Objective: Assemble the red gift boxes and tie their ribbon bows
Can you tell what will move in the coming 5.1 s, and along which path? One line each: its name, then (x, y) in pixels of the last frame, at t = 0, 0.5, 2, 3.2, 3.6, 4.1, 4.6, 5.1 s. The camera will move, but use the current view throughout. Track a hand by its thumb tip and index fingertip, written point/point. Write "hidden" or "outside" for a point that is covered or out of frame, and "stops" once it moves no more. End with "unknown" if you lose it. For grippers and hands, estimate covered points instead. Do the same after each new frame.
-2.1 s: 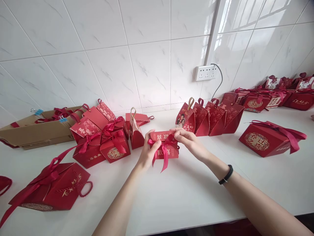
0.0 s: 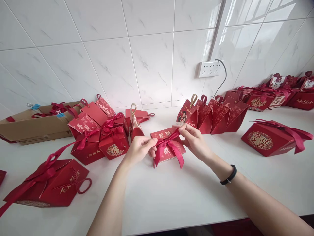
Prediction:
square red gift box with satin ribbon: (167, 144) (167, 139) (167, 141) (173, 141) (172, 142) (171, 144) (172, 144) (169, 139)
left hand: (159, 139)/(155, 151) (155, 135)/(144, 146) (161, 139)/(156, 145) (167, 150)/(160, 156) (168, 151)/(160, 157) (162, 138)/(156, 146) (162, 136)/(156, 144) (158, 135)/(153, 143)
right hand: (180, 127)/(181, 134) (183, 127)/(184, 134) (170, 155)/(173, 119) (174, 137)/(176, 132) (174, 140)/(173, 132) (172, 144)/(176, 135) (176, 132)/(182, 137) (181, 128)/(187, 135)

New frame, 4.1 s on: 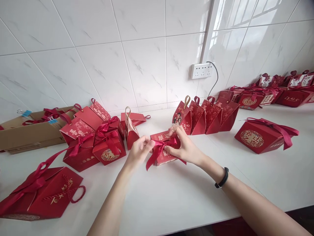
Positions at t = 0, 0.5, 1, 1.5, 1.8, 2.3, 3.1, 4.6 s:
square red gift box with satin ribbon: (165, 147) (166, 147) (163, 142) (165, 144) (166, 144) (164, 160) (162, 190) (180, 200)
left hand: (155, 141)/(150, 149) (156, 139)/(150, 147) (152, 138)/(148, 146) (159, 145)/(152, 141) (169, 155)/(154, 129) (162, 159)/(160, 146) (159, 135)/(160, 144) (156, 185)/(146, 199)
right hand: (166, 146)/(170, 137) (170, 134)/(176, 139) (174, 130)/(181, 137) (167, 142)/(178, 132) (167, 147)/(171, 139) (223, 159)/(227, 162) (177, 183)/(175, 185) (199, 181)/(210, 189)

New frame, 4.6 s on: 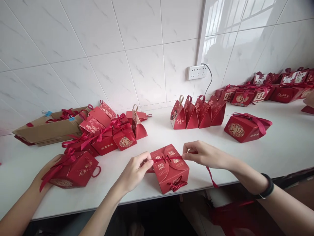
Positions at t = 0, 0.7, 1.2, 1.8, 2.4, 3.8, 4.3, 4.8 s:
square red gift box with satin ribbon: (170, 168) (174, 170) (174, 170) (174, 170) (174, 169) (172, 173) (174, 174) (175, 176)
left hand: (153, 160)/(147, 169) (159, 160)/(153, 167) (158, 163)/(157, 164) (166, 140)/(167, 145) (160, 163)/(153, 165) (161, 157)/(158, 160) (164, 160)/(163, 163) (169, 159)/(171, 160)
right hand: (183, 156)/(191, 161) (169, 150)/(166, 153) (170, 151)/(169, 146) (170, 154)/(166, 156) (188, 135)/(182, 148) (170, 152)/(168, 156) (191, 153)/(202, 163) (183, 148)/(178, 158)

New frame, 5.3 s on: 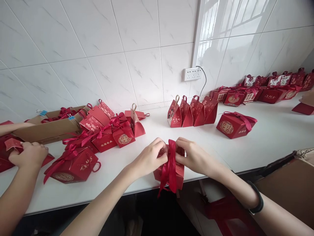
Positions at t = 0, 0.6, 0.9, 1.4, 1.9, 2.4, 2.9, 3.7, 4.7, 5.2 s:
left hand: (166, 154)/(165, 156) (167, 153)/(166, 158) (166, 151)/(165, 157) (163, 154)/(166, 157) (167, 154)/(167, 156) (168, 160)/(169, 160) (166, 135)/(168, 142) (149, 104)/(157, 113) (164, 125)/(165, 117) (175, 115)/(166, 120)
right hand: (175, 154)/(181, 156) (177, 154)/(178, 158) (174, 158)/(175, 159) (187, 156)/(188, 156) (186, 155)/(188, 158) (206, 122)/(211, 124) (179, 147)/(185, 150) (168, 113)/(173, 117) (160, 101)/(170, 105) (154, 108)/(161, 112)

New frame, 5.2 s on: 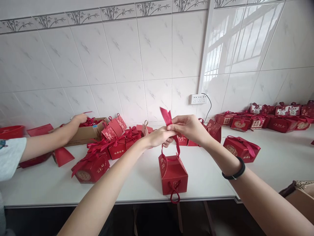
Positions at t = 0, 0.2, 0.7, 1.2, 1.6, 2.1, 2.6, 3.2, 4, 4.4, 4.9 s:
left hand: (180, 134)/(173, 137) (171, 123)/(176, 134) (169, 135)/(169, 136) (167, 137)/(172, 138) (158, 143)/(154, 143) (145, 163)/(141, 162) (139, 165)/(135, 168) (137, 169)/(132, 173) (169, 167)/(164, 169) (167, 169)/(159, 173) (167, 170)/(159, 176)
right hand: (166, 127)/(170, 130) (172, 122)/(170, 127) (180, 140)/(180, 147) (167, 143)/(166, 143) (188, 141)/(189, 145) (215, 153)/(216, 158) (225, 168)/(227, 175) (223, 169)/(226, 175) (184, 165)/(185, 166) (184, 169)/(194, 172) (188, 168)/(200, 175)

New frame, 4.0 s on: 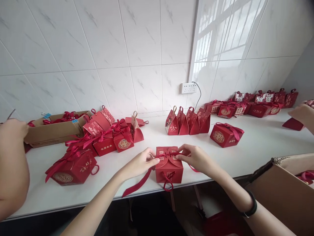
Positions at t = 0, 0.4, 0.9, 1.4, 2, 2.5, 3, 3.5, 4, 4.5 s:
left hand: (160, 158)/(156, 161) (159, 160)/(150, 165) (158, 161)/(150, 168) (155, 159)/(152, 167) (154, 160)/(158, 161) (165, 147)/(165, 149) (165, 145)/(167, 146) (164, 155)/(164, 159) (166, 151)/(168, 161) (163, 150)/(167, 158)
right hand: (175, 154)/(177, 155) (176, 158)/(185, 160) (180, 157)/(191, 163) (164, 153)/(165, 158) (168, 153)/(167, 149) (169, 153)/(165, 154) (167, 153)/(166, 156) (169, 151)/(166, 153) (172, 150)/(169, 151) (171, 159)/(170, 158)

